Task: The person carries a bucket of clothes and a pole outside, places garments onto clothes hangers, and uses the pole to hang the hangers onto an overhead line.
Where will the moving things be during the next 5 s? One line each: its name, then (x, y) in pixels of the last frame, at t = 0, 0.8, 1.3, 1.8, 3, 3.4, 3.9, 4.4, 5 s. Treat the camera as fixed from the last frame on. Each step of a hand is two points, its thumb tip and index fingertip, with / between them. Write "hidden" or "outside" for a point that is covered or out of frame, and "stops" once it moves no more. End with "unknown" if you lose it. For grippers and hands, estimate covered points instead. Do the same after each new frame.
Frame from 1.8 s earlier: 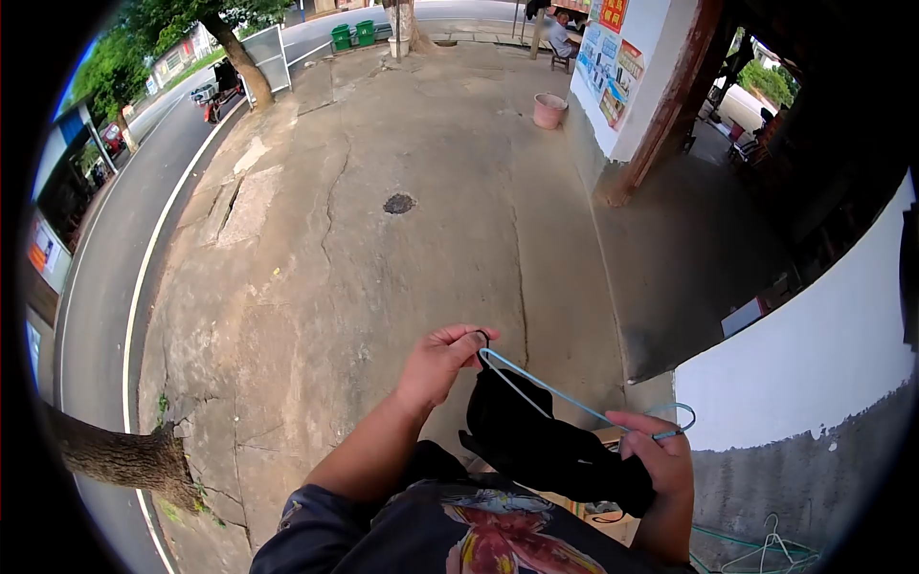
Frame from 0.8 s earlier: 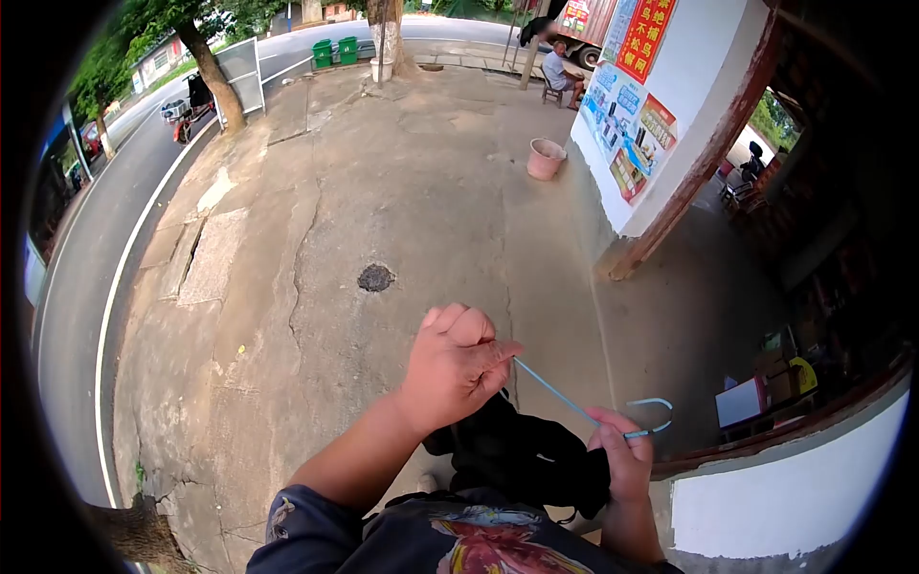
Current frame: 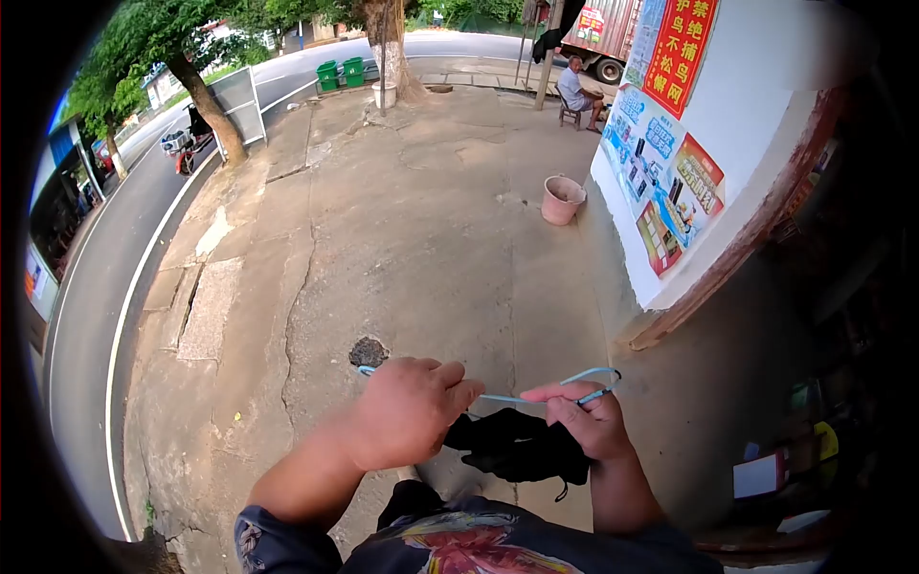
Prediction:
light blue wire hanger: (505, 399) (452, 169) (472, 126) (514, 107) (693, 221) (747, 274) (802, 294) (829, 294) (841, 296)
black trousers: (520, 445) (451, 187) (474, 140) (513, 117) (669, 235) (729, 285) (796, 297) (826, 306) (846, 306)
left hand: (442, 418)/(474, 391) (440, 197)/(453, 186) (467, 134)/(469, 138) (504, 110)/(505, 114) (673, 220)/(677, 223) (732, 274)/(730, 275) (793, 294)/(791, 293) (826, 301)/(825, 299) (839, 303)/(840, 300)
right hand: (555, 405)/(535, 396) (441, 161)/(453, 144) (468, 107)/(466, 108) (571, 107)/(567, 113) (665, 255)/(669, 255) (726, 309)/(729, 310) (809, 317)/(810, 318) (829, 321)/(826, 319) (854, 312)/(852, 307)

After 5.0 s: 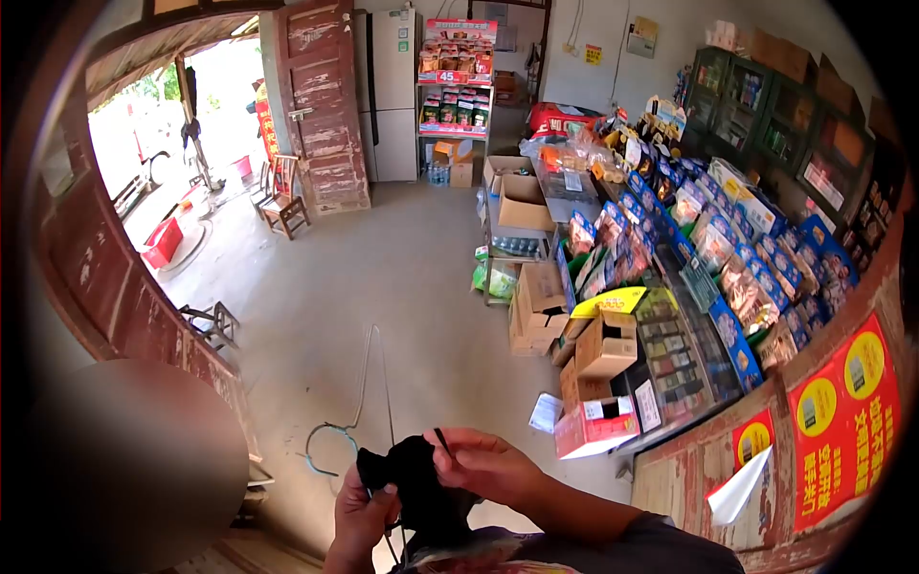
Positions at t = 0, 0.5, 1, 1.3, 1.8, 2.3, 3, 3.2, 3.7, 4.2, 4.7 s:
light blue wire hanger: (369, 435) (405, 237) (360, 182) (360, 159) (360, 130) (360, 131) (348, 128) (358, 125) (378, 131) (381, 138) (388, 130)
black trousers: (419, 488) (433, 232) (418, 132) (387, 132) (375, 127) (371, 131) (364, 132) (377, 131) (409, 147) (423, 168) (428, 167)
left hand: (394, 487)/(384, 478) (418, 274)/(414, 266) (374, 202)/(365, 190) (355, 170)/(359, 170) (358, 149)/(357, 148) (360, 136)/(359, 135) (339, 132)/(335, 133) (348, 128)/(345, 128) (367, 124)/(368, 126) (369, 122)/(368, 123) (382, 116)/(381, 118)
right hand: (466, 453)/(435, 440) (464, 198)/(454, 188) (422, 95)/(422, 84) (391, 102)/(383, 103) (381, 111)/(376, 107) (376, 120)/(371, 121) (362, 125)/(368, 122) (373, 126)/(378, 123) (476, 156)/(480, 148) (560, 195)/(557, 202) (568, 184)/(567, 187)

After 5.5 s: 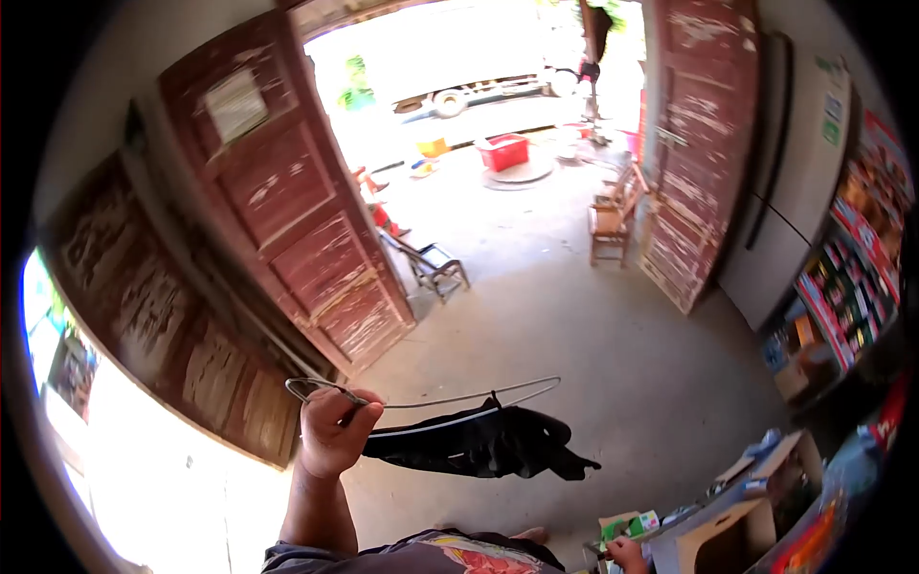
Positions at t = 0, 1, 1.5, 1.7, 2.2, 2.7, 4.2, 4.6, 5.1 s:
light blue wire hanger: (409, 412) (138, 484) (119, 511) hidden hidden hidden hidden hidden hidden
black trousers: (481, 442) (144, 475) (130, 497) (126, 511) hidden hidden hidden hidden hidden
left hand: (372, 405)/(371, 406) (134, 487)/(135, 487) unknown
right hand: (610, 544)/(610, 549) (390, 461)/(393, 465) (215, 424)/(218, 425) (206, 447)/(208, 448) (194, 441)/(198, 440) (151, 491)/(153, 491) unknown

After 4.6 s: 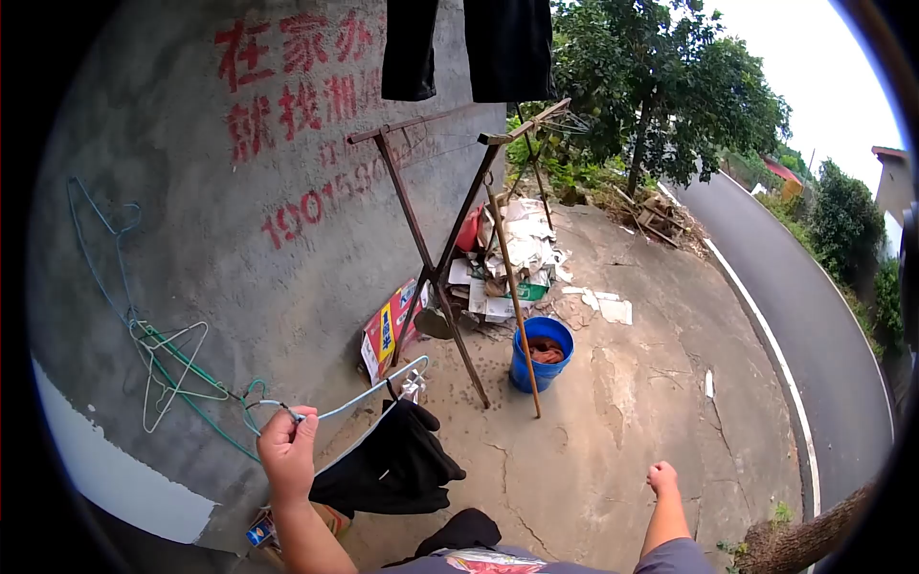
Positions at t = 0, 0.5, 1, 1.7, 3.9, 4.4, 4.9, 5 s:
light blue wire hanger: (337, 423) (421, 301) (477, 258) (528, 250) hidden hidden hidden hidden
black trousers: (391, 466) (506, 220) (541, 263) (592, 272) (548, 3) (518, 14) (477, 33) (477, 33)
wooden pole with metal fork: (515, 309) (508, 289) (483, 337) (474, 350) (537, 23) (449, 88) (377, 157) (405, 246)
left hand: (313, 415)/(312, 418) (403, 298)/(401, 301) (463, 244)/(459, 249) (514, 229)/(501, 221) (552, 287)/(514, 267) unknown
right hand: (649, 473)/(648, 473) (519, 284)/(519, 285) (514, 304)/(512, 304) (543, 323)/(538, 321) (580, 105)/(569, 113) unknown

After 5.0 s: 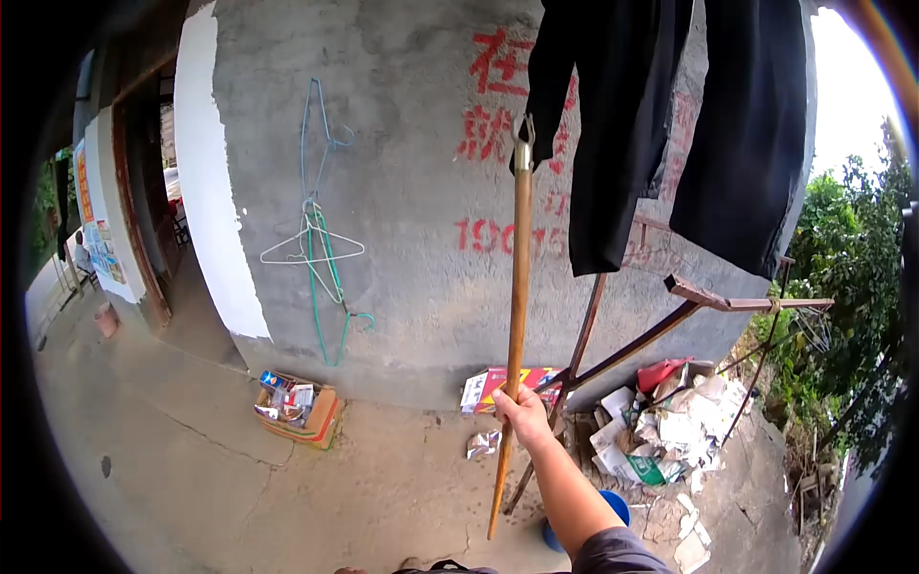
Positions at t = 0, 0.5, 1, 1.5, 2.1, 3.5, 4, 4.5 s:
wooden pole with metal fork: (517, 330) (594, 448) stops
bunch of white wire hangers: (811, 330) (811, 330) (811, 330) (811, 330) (811, 330) (811, 330) (808, 320) (778, 338)
left hand: (368, 565)/(367, 568) (332, 565)/(334, 572) (339, 538)/(342, 547) (412, 546)/(413, 552) (513, 525)/(509, 526) (685, 476)/(688, 476) (695, 520)/(693, 519) (701, 493)/(698, 494)
right hand: (497, 393)/(501, 400) (587, 435)/(590, 435) (607, 424)/(606, 424) (647, 461)/(647, 455) outside (831, 338)/(835, 337) (816, 335)/(816, 329) (792, 353)/(788, 346)

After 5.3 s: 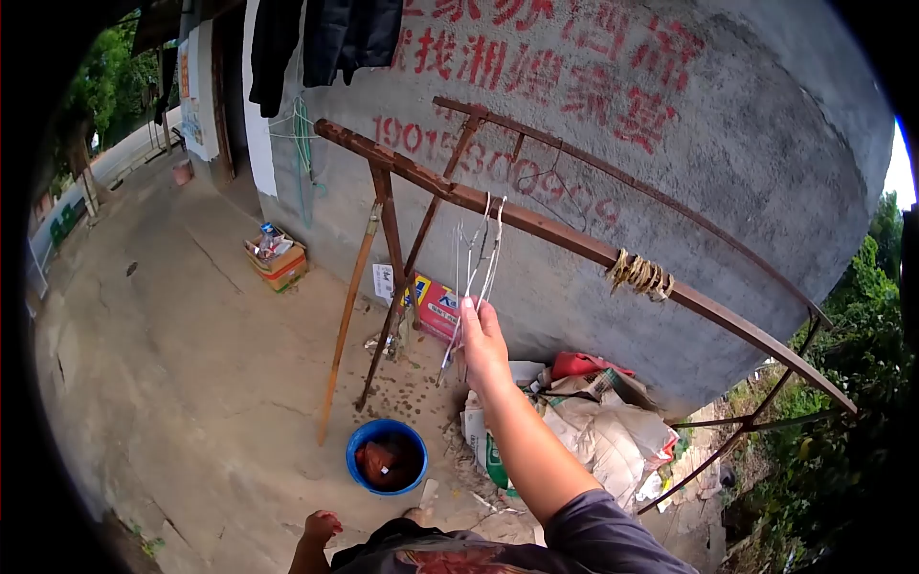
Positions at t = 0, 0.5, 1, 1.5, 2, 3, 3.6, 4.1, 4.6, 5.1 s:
bunch of white wire hangers: (471, 287) (486, 306) stops
cream wire hanger: hidden (551, 295) (524, 485) outside (444, 540) (427, 444) (450, 520) (444, 551) outside (449, 567)
brown underwear with gray waistband: (378, 462) (378, 462) (378, 462) (378, 455) (385, 457) (381, 453) (427, 541) outside outside outside
left hand: (335, 520)/(336, 517) (320, 520)/(321, 519) (340, 480)/(341, 483) (380, 468)/(368, 465) (387, 464)/(386, 468) (377, 446)/(386, 424) (414, 546)/(413, 492) (409, 551)/(418, 551) outside/(416, 567) outside/(400, 570)
right hand: (466, 299)/(460, 301) (541, 331)/(540, 322) (549, 476)/(539, 487) outside (451, 540)/(444, 550) (420, 489)/(425, 486) (462, 550)/(464, 548) outside outside outside

